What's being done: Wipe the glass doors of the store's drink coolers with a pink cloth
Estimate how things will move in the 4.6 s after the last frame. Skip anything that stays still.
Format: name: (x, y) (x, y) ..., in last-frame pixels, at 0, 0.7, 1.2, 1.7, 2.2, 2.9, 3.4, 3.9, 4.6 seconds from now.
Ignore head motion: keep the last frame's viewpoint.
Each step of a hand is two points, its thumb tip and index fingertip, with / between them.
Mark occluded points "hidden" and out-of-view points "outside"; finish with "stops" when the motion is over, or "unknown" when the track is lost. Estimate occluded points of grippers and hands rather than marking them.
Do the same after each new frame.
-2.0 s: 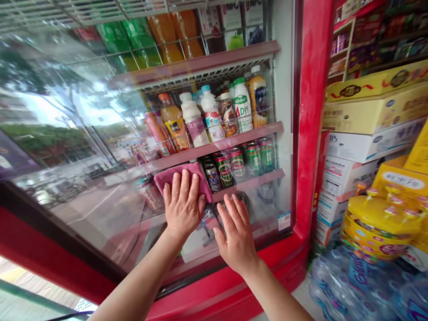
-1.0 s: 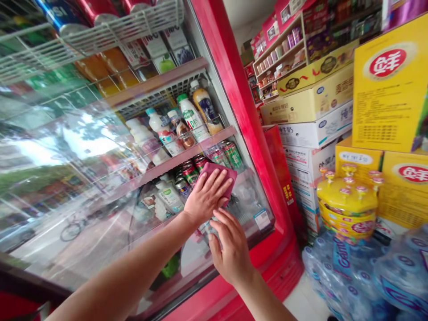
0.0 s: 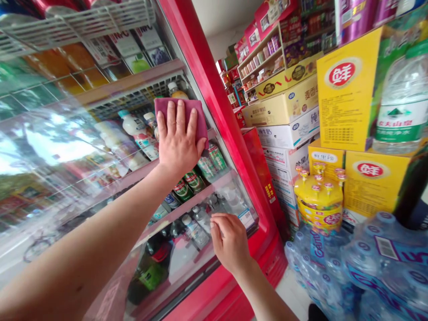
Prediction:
pink cloth: (181, 121) (167, 90) (176, 104) (25, 104) (96, 144) (113, 116) (200, 131) (226, 199) (165, 238)
left hand: (206, 141)/(196, 108) (197, 109)/(181, 71) (198, 125)/(188, 89) (91, 122)/(23, 75) (129, 167)/(116, 135) (149, 133)/(130, 96) (219, 148)/(211, 119) (230, 216)/(236, 199) (180, 250)/(175, 230)
right hand: (215, 223)/(209, 223) (215, 222)/(209, 222) (213, 225)/(207, 226) (211, 230)/(206, 233) (196, 242)/(193, 246) (185, 265)/(183, 268) (210, 238)/(203, 238) (227, 225)/(221, 226) (217, 236)/(213, 237)

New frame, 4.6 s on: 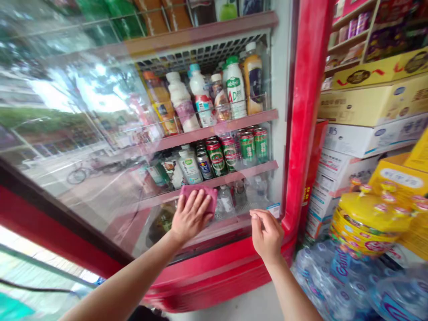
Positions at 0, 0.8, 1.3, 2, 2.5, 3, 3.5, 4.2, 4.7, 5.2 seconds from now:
pink cloth: (199, 201) (135, 215) (106, 229) (43, 190) (99, 225) (8, 147) outside (127, 39) outside outside
left hand: (208, 215)/(210, 197) (142, 235)/(146, 219) (98, 310)/(108, 291) (87, 316)/(92, 296) outside/(72, 305) (42, 285)/(18, 267) outside outside outside outside
right hand: (255, 215)/(250, 215) (128, 227)/(125, 216) (104, 243)/(75, 240) (52, 210)/(1, 200) (96, 242)/(76, 236) (14, 174)/outside outside (111, 55)/(126, 4) outside (74, 19)/outside

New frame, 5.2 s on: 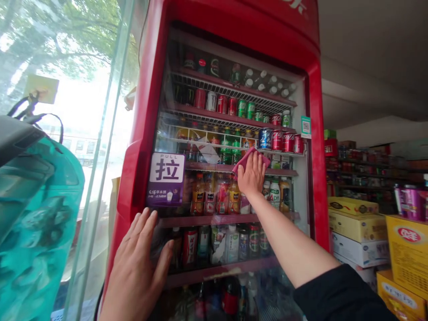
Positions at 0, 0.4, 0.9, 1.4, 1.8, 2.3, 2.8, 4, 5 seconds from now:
pink cloth: (251, 162) (199, 180) (288, 170) (250, 181) (306, 179) (259, 204) (264, 218) (280, 235) (175, 260)
left hand: (170, 243)/(156, 211) (194, 215)/(176, 186) (215, 220)/(206, 192) (247, 219)/(240, 191) (248, 222)/(242, 196) (248, 233)/(243, 205) (219, 254)/(209, 223) (210, 265)/(200, 235) (150, 305)/(134, 269)
right hand: (241, 165)/(251, 152) (188, 192)/(185, 172) (279, 169)/(288, 157) (242, 196)/(239, 177) (294, 179)/(304, 169) (253, 222)/(250, 202) (247, 222)/(260, 205) (265, 241)/(282, 226) (164, 287)/(154, 267)

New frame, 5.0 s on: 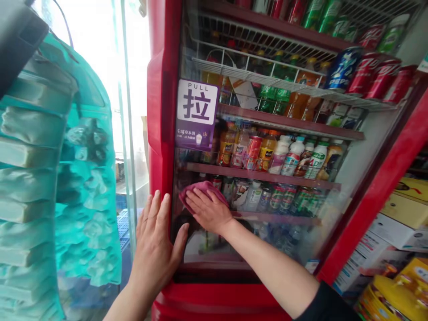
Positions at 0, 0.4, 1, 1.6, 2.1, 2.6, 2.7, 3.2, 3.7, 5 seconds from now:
pink cloth: (202, 197) (233, 172) (205, 202) (227, 193) (249, 194) (331, 201) (319, 198) (288, 194) (344, 200) (251, 168)
left hand: (184, 224)/(169, 195) (182, 226)/(166, 197) (185, 230)/(171, 201) (207, 228)/(194, 197) (235, 228)/(229, 197) (261, 232)/(257, 200) (263, 233)/(258, 201) (274, 234)/(270, 203) (277, 235)/(266, 204) (224, 223)/(214, 194)
right hand: (193, 214)/(185, 198) (215, 181)/(220, 159) (194, 215)/(190, 198) (210, 203)/(215, 183) (237, 209)/(238, 189) (317, 200)/(343, 194) (302, 198)/(324, 189) (273, 204)/(278, 185) (328, 197)/(352, 193) (230, 177)/(241, 155)

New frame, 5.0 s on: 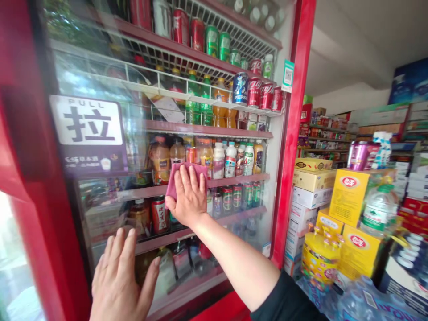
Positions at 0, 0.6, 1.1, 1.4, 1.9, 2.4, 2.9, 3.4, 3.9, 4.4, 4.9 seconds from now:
pink cloth: (187, 182) (215, 165) (211, 157) (167, 161) (251, 152) (181, 143) (127, 140) (218, 135) (263, 132) (279, 136) (270, 168)
left hand: (156, 259)/(134, 229) (161, 246)/(140, 217) (149, 205)/(124, 174) (168, 190)/(148, 159) (174, 194)/(156, 164) (116, 217)/(77, 179) (136, 203)/(99, 166) (195, 190)/(175, 159) (214, 189)/(201, 160) (213, 191)/(203, 164) (193, 211)/(183, 183)
right hand: (165, 198)/(173, 172) (201, 178)/(202, 156) (190, 166)/(205, 144) (162, 182)/(146, 161) (238, 158)/(248, 141) (162, 152)/(166, 125) (110, 164)/(96, 133) (204, 148)/(205, 124) (249, 142)/(256, 121) (267, 142)/(278, 127) (259, 170)/(274, 158)

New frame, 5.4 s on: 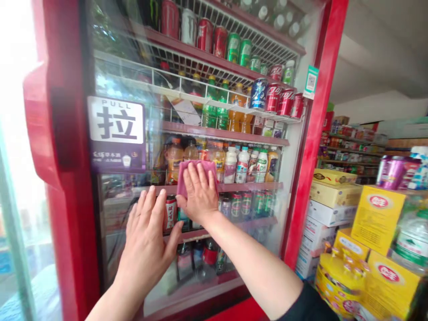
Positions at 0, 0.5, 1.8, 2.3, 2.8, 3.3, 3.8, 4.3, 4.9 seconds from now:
pink cloth: (197, 180) (228, 174) (124, 137) (126, 194) (213, 189) (144, 202) (217, 189) (269, 184) (210, 192)
left hand: (179, 222)/(166, 190) (142, 243)/(122, 209) (101, 255)/(62, 221) (102, 269)/(67, 237) (129, 263)/(96, 229) (149, 258)/(121, 222) (202, 243)/(188, 213) (215, 242)/(203, 211) (217, 241)/(204, 209)
right hand: (178, 196)/(183, 169) (211, 183)/(222, 162) (98, 155)/(90, 122) (97, 213)/(97, 185) (196, 197)/(208, 176) (129, 223)/(114, 203) (202, 205)/(203, 183) (254, 188)/(268, 174) (201, 208)/(193, 190)

